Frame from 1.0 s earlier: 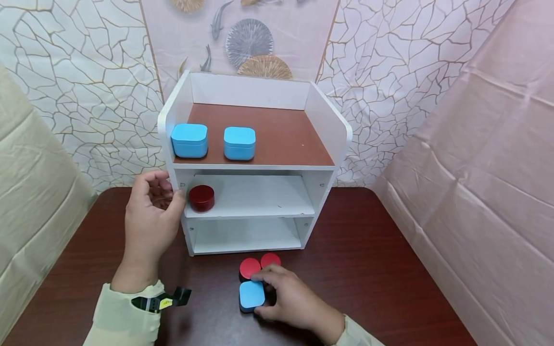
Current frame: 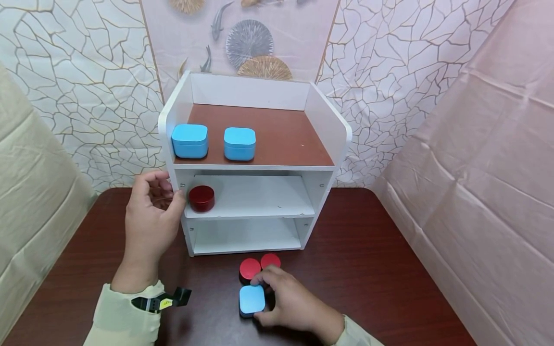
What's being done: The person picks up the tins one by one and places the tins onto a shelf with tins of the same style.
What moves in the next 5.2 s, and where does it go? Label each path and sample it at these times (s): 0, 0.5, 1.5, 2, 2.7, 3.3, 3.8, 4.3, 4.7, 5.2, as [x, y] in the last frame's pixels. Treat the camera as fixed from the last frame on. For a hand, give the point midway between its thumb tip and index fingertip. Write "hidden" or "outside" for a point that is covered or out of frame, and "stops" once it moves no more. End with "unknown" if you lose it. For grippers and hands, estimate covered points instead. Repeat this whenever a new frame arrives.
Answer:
light blue square tin: [252, 301] [252, 303] [255, 302] [259, 297] [263, 286] [271, 270] [277, 255] [283, 240] [290, 224] [295, 204]
right hand: [261, 299] [261, 301] [263, 300] [266, 295] [270, 286] [279, 269] [285, 255] [290, 238] [297, 223] [302, 202]

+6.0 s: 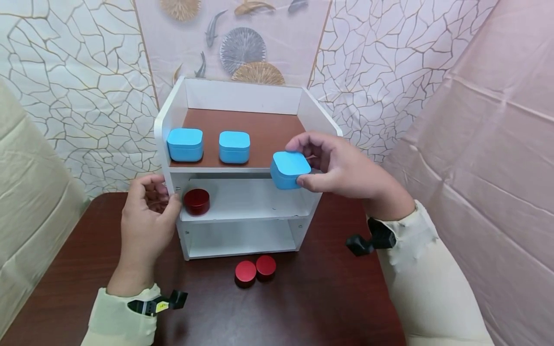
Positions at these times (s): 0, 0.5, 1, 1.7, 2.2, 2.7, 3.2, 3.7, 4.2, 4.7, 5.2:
light blue square tin: [290, 169] [292, 154] [284, 147] [277, 145] stops
right hand: [299, 167] [299, 151] [292, 144] [286, 143] [285, 145] [286, 144] [286, 143] [284, 142] [285, 144] [291, 151] [298, 169]

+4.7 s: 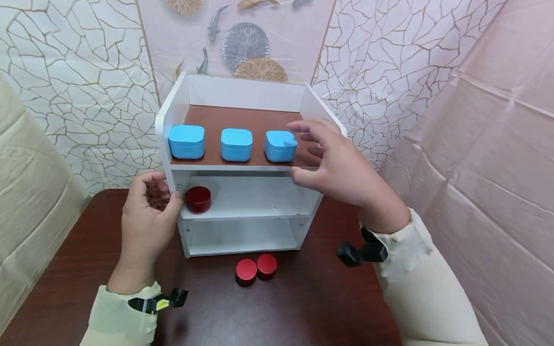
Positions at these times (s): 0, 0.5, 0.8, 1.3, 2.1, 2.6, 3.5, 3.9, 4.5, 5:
right hand: [294, 149] [302, 168] [302, 182] [296, 206] [282, 230] [280, 239] [278, 246] [275, 252] [274, 255] [273, 258]

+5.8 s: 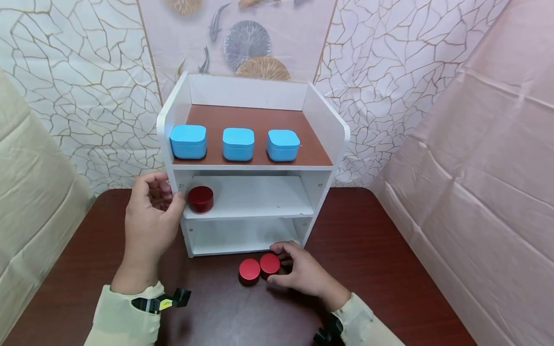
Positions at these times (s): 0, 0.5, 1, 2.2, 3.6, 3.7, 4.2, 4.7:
red round tin: [270, 265] [270, 265] [270, 265] [271, 263] [268, 256] [267, 256] [264, 250] [262, 235]
right hand: [276, 263] [275, 265] [274, 265] [275, 262] [272, 256] [271, 256] [268, 249] [266, 233]

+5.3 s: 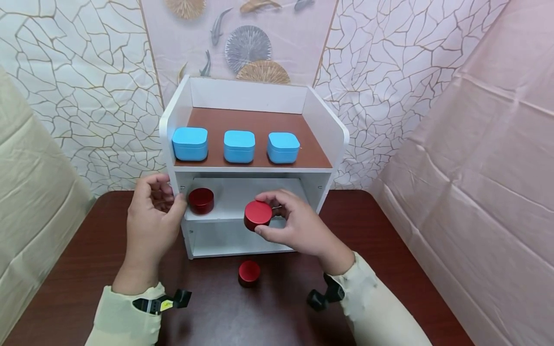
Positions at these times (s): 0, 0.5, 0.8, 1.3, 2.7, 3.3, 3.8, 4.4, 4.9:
red round tin: [258, 215] [252, 205] [249, 201] [244, 200] [240, 205] stops
right hand: [262, 215] [257, 204] [254, 200] [249, 200] [246, 203] [245, 202] [245, 201] [246, 200] [253, 198]

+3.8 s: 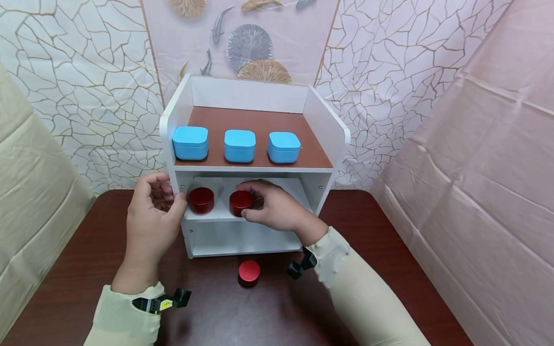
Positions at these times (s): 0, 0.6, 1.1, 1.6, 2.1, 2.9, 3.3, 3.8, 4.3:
right hand: [246, 200] [246, 199] [254, 198] [260, 205] [264, 215] [267, 237] [264, 243] [260, 250] [258, 253]

